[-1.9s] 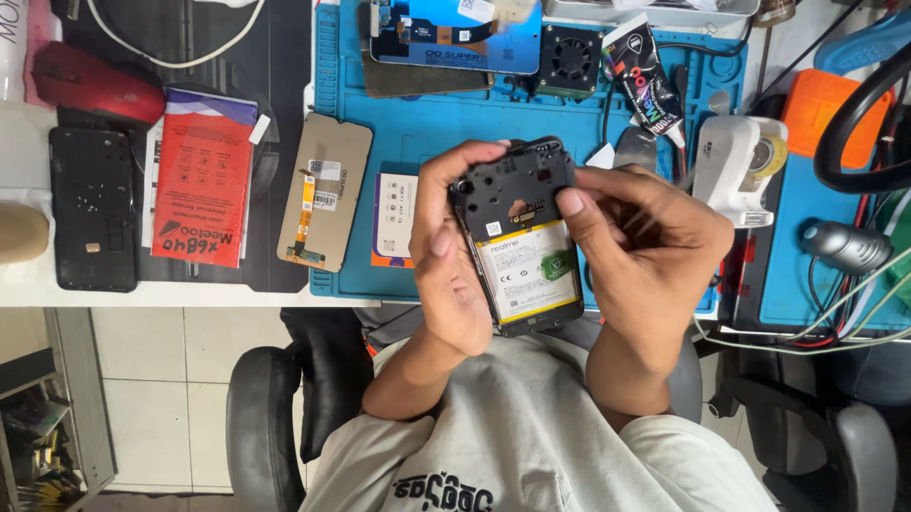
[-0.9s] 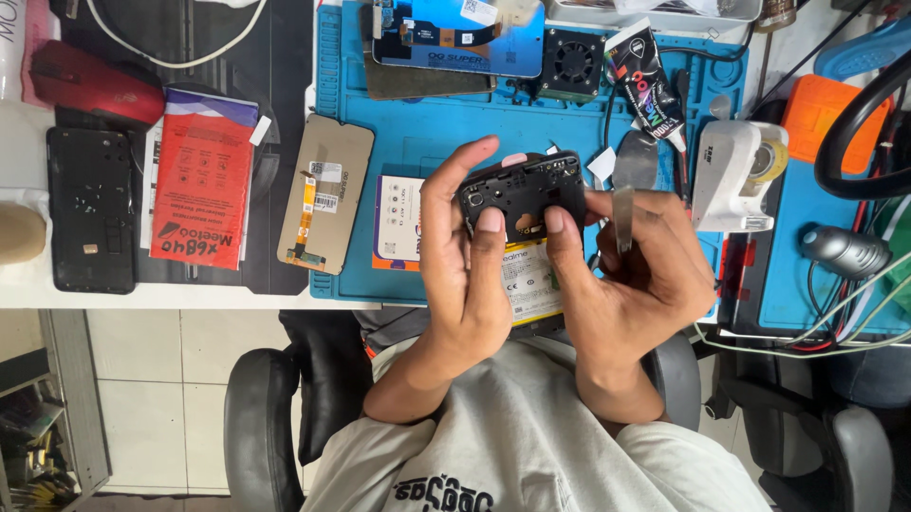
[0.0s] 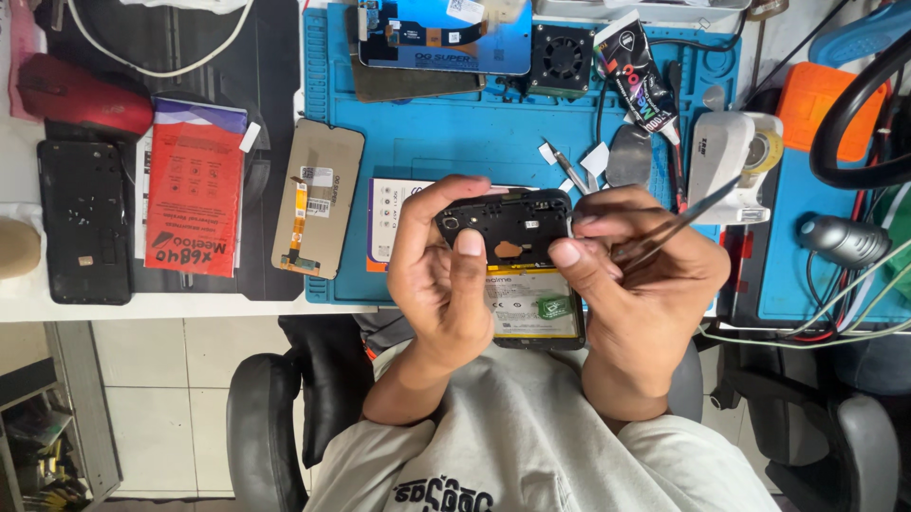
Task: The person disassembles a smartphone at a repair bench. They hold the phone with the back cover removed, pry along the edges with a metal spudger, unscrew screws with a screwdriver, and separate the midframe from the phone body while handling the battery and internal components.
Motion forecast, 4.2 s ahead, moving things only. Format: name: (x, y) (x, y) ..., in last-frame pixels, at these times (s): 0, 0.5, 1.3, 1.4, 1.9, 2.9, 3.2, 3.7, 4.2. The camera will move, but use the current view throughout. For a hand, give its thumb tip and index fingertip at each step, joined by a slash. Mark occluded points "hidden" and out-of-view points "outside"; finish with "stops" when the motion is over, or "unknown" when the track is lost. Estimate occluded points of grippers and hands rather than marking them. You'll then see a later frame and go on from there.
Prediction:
opened smartphone with exposed battery: (521, 266) (517, 268) (521, 278) (517, 278) (496, 279) (502, 281) (496, 278) (505, 288) (535, 264)
metal tweezers (pry tool): (672, 228) (657, 229) (695, 258) (691, 260) (636, 295) (673, 251) (658, 255) (614, 267) (697, 179)
left hand: (473, 236)/(471, 193) (473, 258)/(468, 211) (497, 276)/(482, 229) (524, 274)/(479, 216) (525, 276)/(481, 236) (542, 281)/(488, 242) (539, 275)/(485, 244) (524, 253)/(481, 228) (539, 236)/(519, 178)
right hand: (558, 243)/(582, 230) (563, 247)/(575, 221) (571, 247)/(579, 232) (567, 253)/(576, 237) (559, 278)/(560, 248) (556, 273)/(565, 256) (554, 272)/(557, 253) (533, 288)/(549, 227) (581, 233)/(589, 190)

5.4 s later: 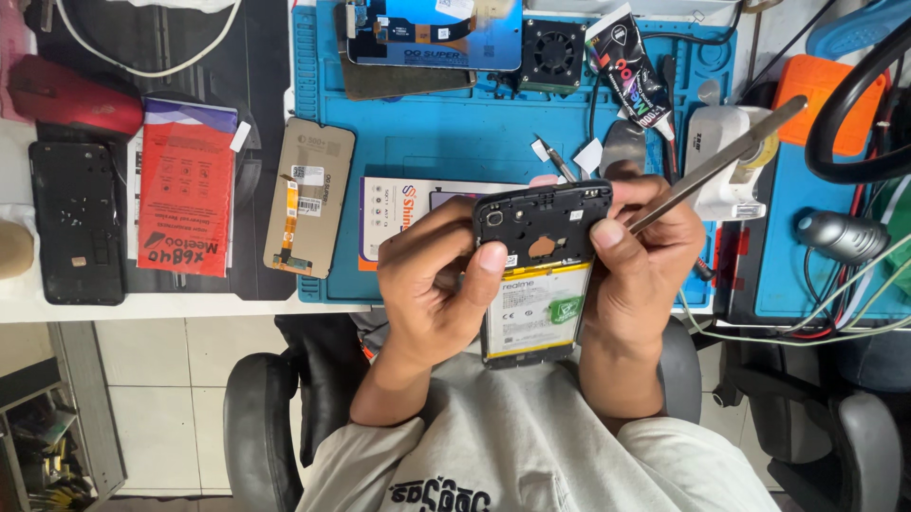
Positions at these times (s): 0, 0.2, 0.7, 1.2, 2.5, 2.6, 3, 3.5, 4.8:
opened smartphone with exposed battery: (538, 272) (537, 274) (524, 240) (459, 245) (476, 284) (483, 289) (501, 297) (500, 282) (560, 272)
metal tweezers (pry tool): (712, 168) (708, 172) (680, 95) (575, 105) (535, 183) stops
silver screwdriver with red cap: hidden hidden hidden hidden hidden hidden (683, 187) (725, 171) (764, 113)
left hand: (496, 240)/(498, 239) (500, 243)/(500, 240) (506, 199)/(516, 172) (447, 204)/(453, 184) (462, 224)/(485, 197) (472, 230)/(497, 203) (493, 244)/(519, 221) (528, 253)/(519, 193) (606, 274)/(620, 213)
right hand: (603, 221)/(596, 198) (606, 221)/(580, 200) (584, 158)/(568, 143) (595, 157)/(573, 131) (631, 219)/(649, 203) (634, 217)/(649, 198) (694, 194)/(712, 183) (757, 177)/(763, 174) (720, 110)/(737, 112)

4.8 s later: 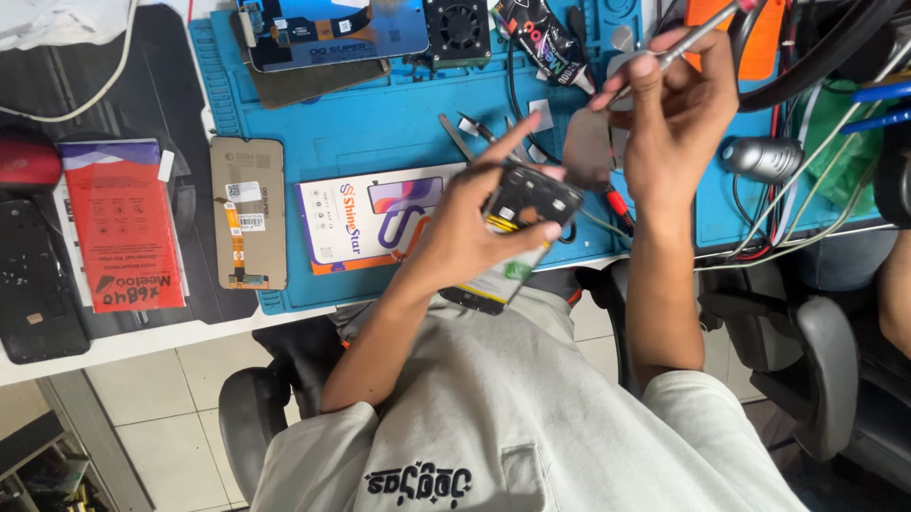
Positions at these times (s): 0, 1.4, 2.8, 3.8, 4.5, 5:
opened smartphone with exposed battery: (512, 239) (552, 223) (241, 422) (332, 231) (331, 263) (338, 260)
silver screwdriver with red cap: (678, 50) (666, 20) (182, 326) (537, 166) (448, 146) (436, 153)
black phone back cover: (34, 282) (34, 282) (74, 269) (357, 214) stops
left hand: (556, 233)/(559, 172) (593, 213)/(582, 147) (191, 420)/(176, 390) (325, 189)/(289, 160) (330, 225)/(293, 189) (337, 223)/(300, 186)
right hand: (636, 54)/(654, 52) (644, 30)/(657, 10) (223, 297)/(194, 298) (536, 198)/(526, 172) (429, 174)/(438, 145) (416, 178)/(424, 150)

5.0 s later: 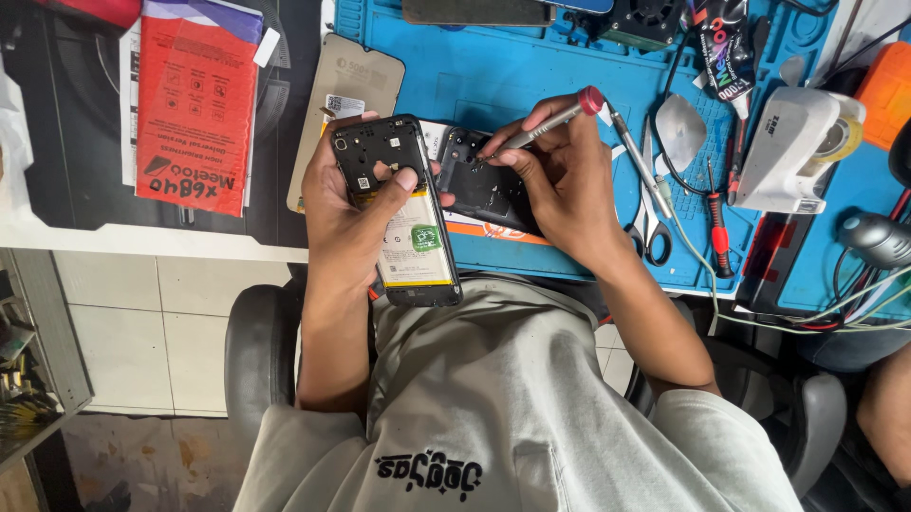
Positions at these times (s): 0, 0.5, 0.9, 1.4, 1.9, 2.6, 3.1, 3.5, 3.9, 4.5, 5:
opened smartphone with exposed battery: (400, 210) (407, 216) (459, 240) (499, 235) (506, 232) (505, 223) (512, 223) (518, 224) (518, 219) (516, 220) (473, 229)
silver screwdriver with red cap: (541, 128) (561, 124) (657, 158) (683, 197) (680, 204) (698, 239) (685, 256) (670, 262) (678, 252) (648, 207) (587, 178)
left hand: (412, 171)/(383, 118) (429, 185)/(402, 133) (490, 229)/(487, 189) (548, 228)/(539, 203) (551, 218)/(543, 207) (554, 215)/(545, 188) (544, 210)/(466, 155) (545, 208)/(470, 152) (545, 203)/(510, 158) (534, 184)/(535, 127) (420, 192)/(482, 123)
right hand: (508, 147)/(531, 121) (523, 143)/(555, 113) (608, 177)/(656, 145) (635, 217)/(681, 187) (636, 214)/(681, 193) (642, 223)/(702, 220) (628, 224)/(691, 239) (612, 221)/(682, 241) (600, 201)/(796, 246) (639, 237)/(700, 205) (565, 197)/(630, 166)

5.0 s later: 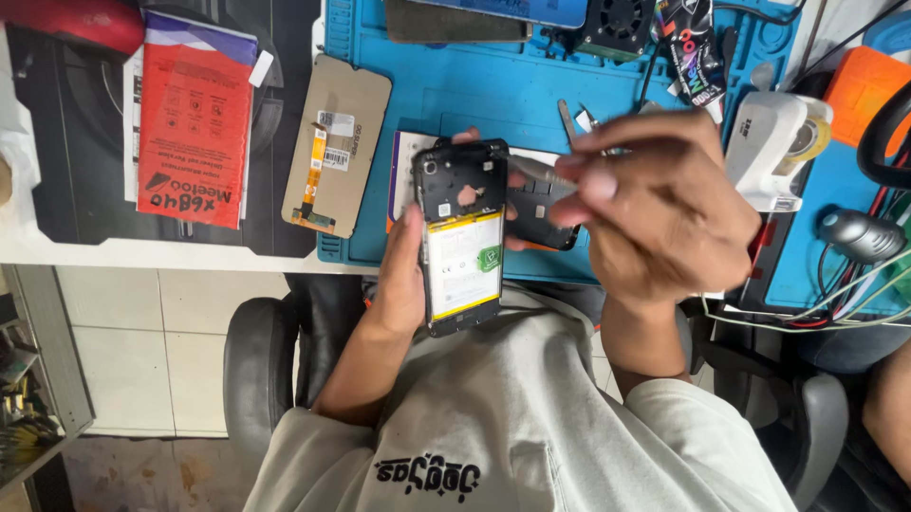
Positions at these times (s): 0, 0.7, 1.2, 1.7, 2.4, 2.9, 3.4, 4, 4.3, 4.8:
opened smartphone with exposed battery: (463, 236) (387, 214) (412, 219) (493, 223) (487, 204) (476, 199) (498, 227) (507, 228) (507, 235) (506, 237)
silver screwdriver with red cap: (562, 179) (542, 157) (568, 157) (625, 163) (650, 198) (628, 275) (639, 229) (612, 264) (618, 248) (593, 221)
left hand: (409, 201)/(469, 135) (318, 188)/(367, 123) (357, 191)/(387, 122) (487, 217)/(497, 182) (518, 211)/(516, 195) (509, 206)/(516, 212) (498, 220)/(458, 173) (511, 227)/(497, 158) (510, 227)/(496, 156) (505, 224)/(491, 153)
right hand: (545, 200)/(599, 166) (545, 153)/(570, 104) (582, 151)/(628, 83) (661, 163)/(748, 80) (682, 202)/(790, 152) (644, 251)/(738, 285) (661, 238)/(808, 244) (604, 285)/(734, 315) (623, 312)/(670, 274) (596, 278)/(652, 237)

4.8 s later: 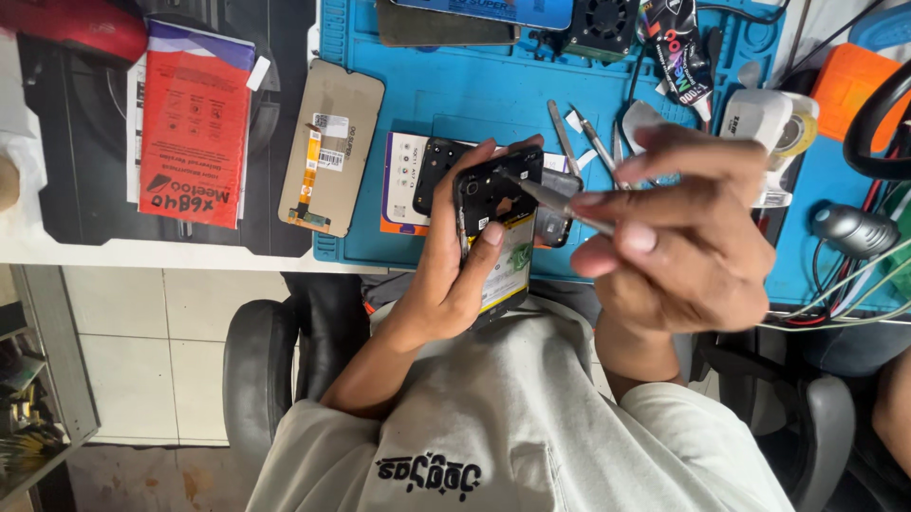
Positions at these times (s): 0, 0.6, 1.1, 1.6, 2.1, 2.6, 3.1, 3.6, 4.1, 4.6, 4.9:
opened smartphone with exposed battery: (498, 235) (389, 204) (406, 207) (471, 225) (488, 219) (480, 214) (493, 216) (505, 217) (511, 218) stops
silver screwdriver with red cap: (576, 212) (588, 147) (569, 139) (616, 172) (610, 185) (605, 228) (602, 204) (592, 203) (608, 178) (608, 176) (606, 160)
left hand: (498, 222)/(482, 153) (367, 173)/(347, 104) (389, 175)/(370, 105) (473, 210)/(461, 168) (493, 202)/(495, 198) (486, 203)/(483, 192) (483, 203)/(458, 131) (495, 209)/(490, 144) (500, 211)/(500, 149) stops
right hand: (582, 269)/(633, 225) (618, 127)/(649, 88) (583, 123)/(607, 83) (677, 152)/(715, 105) (674, 184)/(722, 140) (660, 258)/(734, 224) (656, 235)/(739, 194) (650, 235)/(728, 190) (675, 187)/(723, 139) (678, 179)/(724, 132) (678, 151)/(707, 110)

